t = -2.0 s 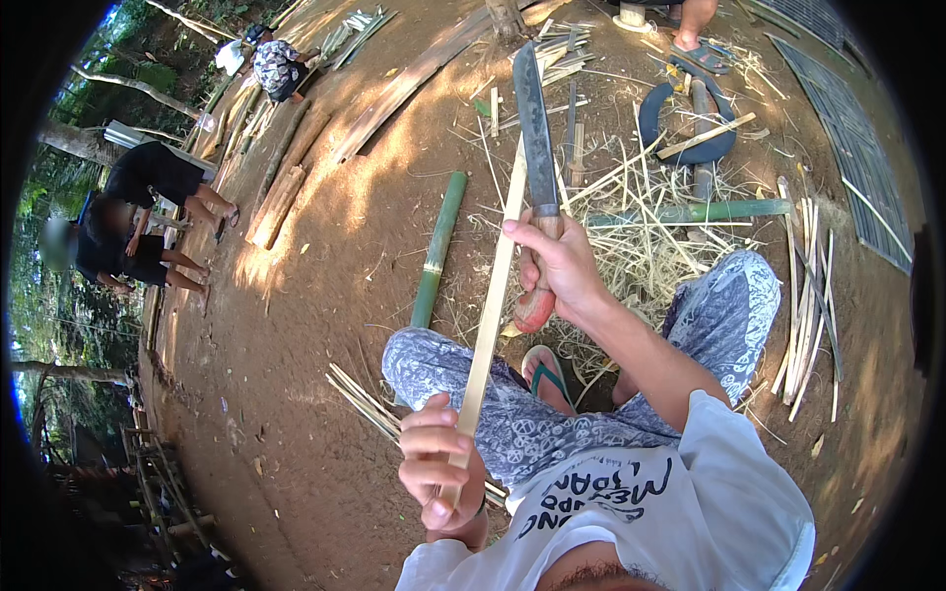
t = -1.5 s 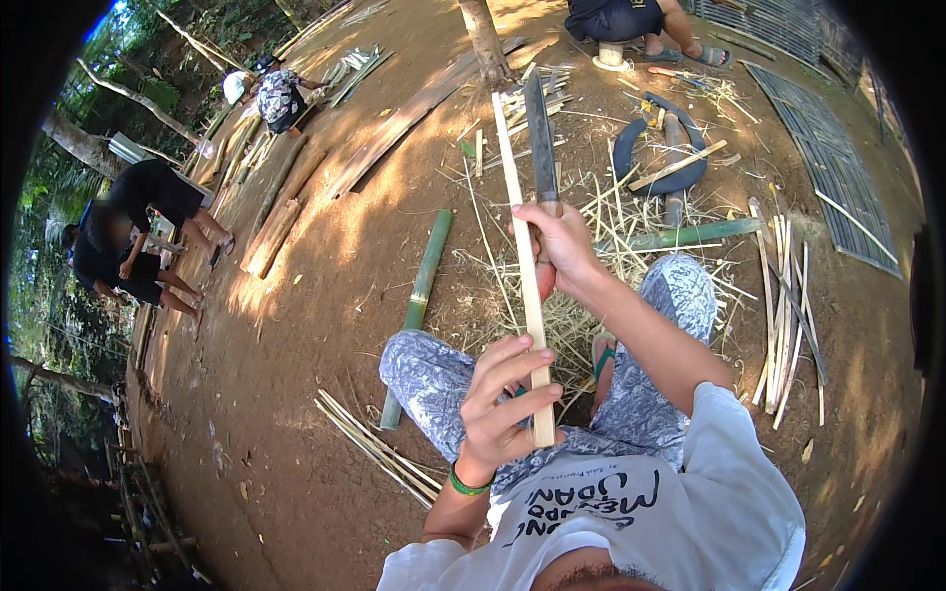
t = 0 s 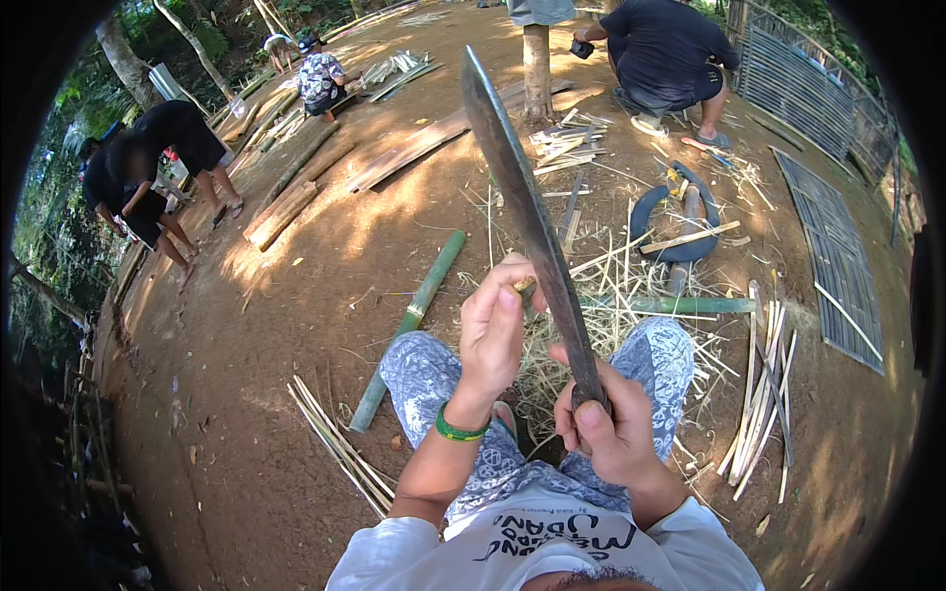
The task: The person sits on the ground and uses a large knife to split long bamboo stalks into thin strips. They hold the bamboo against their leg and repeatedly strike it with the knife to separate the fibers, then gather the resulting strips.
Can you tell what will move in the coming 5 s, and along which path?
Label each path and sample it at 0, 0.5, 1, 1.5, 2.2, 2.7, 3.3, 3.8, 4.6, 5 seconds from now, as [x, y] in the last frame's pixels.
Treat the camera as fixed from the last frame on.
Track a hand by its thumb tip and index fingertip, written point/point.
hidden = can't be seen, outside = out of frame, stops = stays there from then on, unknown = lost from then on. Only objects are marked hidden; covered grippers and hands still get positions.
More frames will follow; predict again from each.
large knife with wooden handle: [535, 229] [600, 192] [675, 231] [684, 218] [684, 216] [685, 216] [685, 220] [686, 221] [605, 103] [594, 107]
wide bamboo strip, green with pale inner side: [525, 290] [557, 326] [545, 317] [547, 309] [551, 307] [551, 307] [550, 307] [553, 300] [551, 241] [542, 247]
thin green bamboo strip: hidden hidden hidden hidden hidden hidden [363, 445] [278, 355] [548, 121] [533, 98]
left hand: [505, 287]/[545, 278] [535, 322]/[546, 317] [385, 463]/[380, 462] [380, 502]/[377, 504] [385, 504]/[386, 505] [399, 494]/[401, 493] [399, 491]/[400, 492] [332, 438]/[329, 428] [527, 333]/[526, 316] [502, 37]/[495, 11]
right hand: [577, 402]/[559, 343] [548, 339]/[558, 311] [651, 257]/[642, 238] [669, 234]/[665, 266] [670, 232]/[664, 256] [671, 235]/[662, 253] [673, 239]/[667, 271] [653, 234]/[655, 220] [560, 173]/[565, 170] [543, 180]/[551, 183]

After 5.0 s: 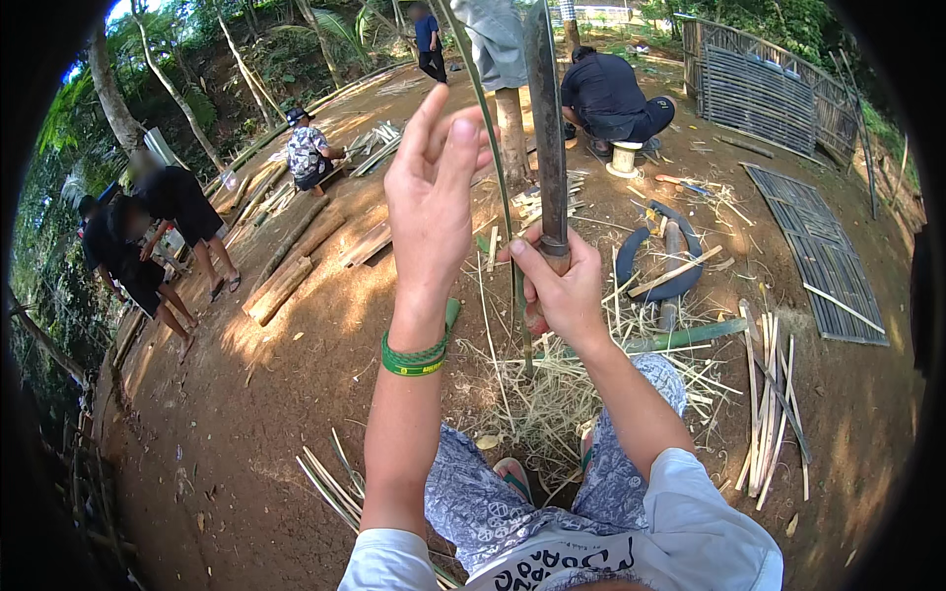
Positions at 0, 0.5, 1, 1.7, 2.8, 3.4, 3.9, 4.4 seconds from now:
large knife with wooden handle: [551, 170] [500, 146] [516, 110] [524, 126] [522, 146] [523, 154] [523, 156] [531, 191]
wide bamboo strip, green with pale inner side: [522, 303] [513, 307] [510, 287] [511, 291] [507, 294] [506, 292] [503, 287] [494, 278]
thin green bamboo strip: [498, 170] [457, 255] [493, 288] [500, 293] [506, 297] [505, 295] [502, 290] [493, 281]
left hand: [461, 125]/[455, 98] [443, 187]/[450, 161] [486, 229]/[492, 210] [493, 252]/[493, 229] [492, 252]/[484, 248] [492, 248]/[488, 239] [489, 242]/[486, 233] [471, 215]/[467, 206]
right hand: [516, 243]/[523, 245] [505, 239]/[516, 235] [499, 196]/[505, 180] [502, 199]/[506, 185] [498, 226]/[505, 205] [494, 219]/[500, 202] [491, 214]/[498, 199] [498, 252]/[512, 240]

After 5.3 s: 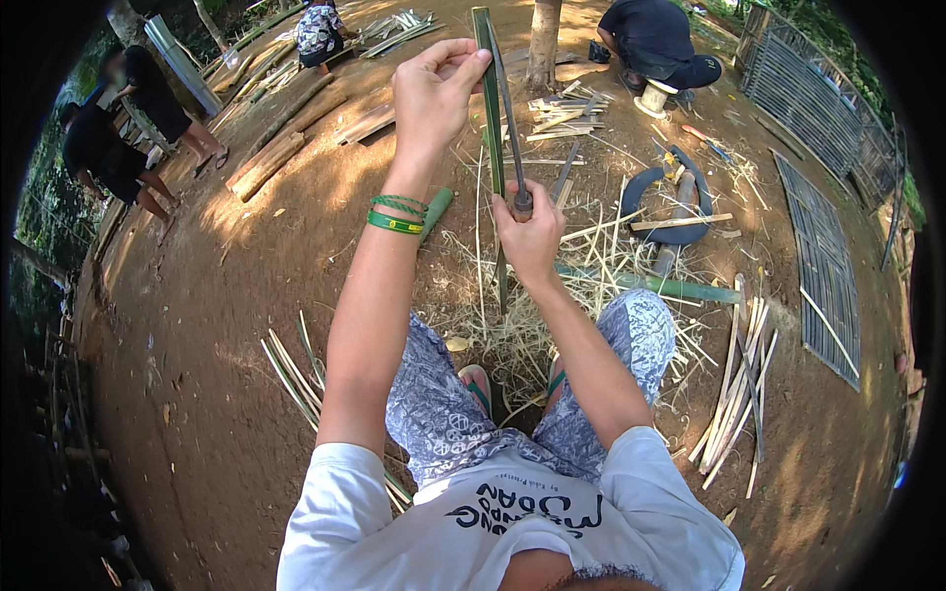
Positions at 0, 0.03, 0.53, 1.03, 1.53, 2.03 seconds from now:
large knife with wooden handle: [513, 136] [513, 137] [521, 150] [532, 173] [523, 169] [520, 167]
wide bamboo strip, green with pale inner side: [495, 163] [495, 164] [496, 180] [496, 191] stops
thin green bamboo strip: [494, 165] [494, 167] [495, 183] [495, 194] stops
right hand: [500, 199]/[514, 188] [500, 200]/[514, 189] [495, 215]/[510, 205] stops

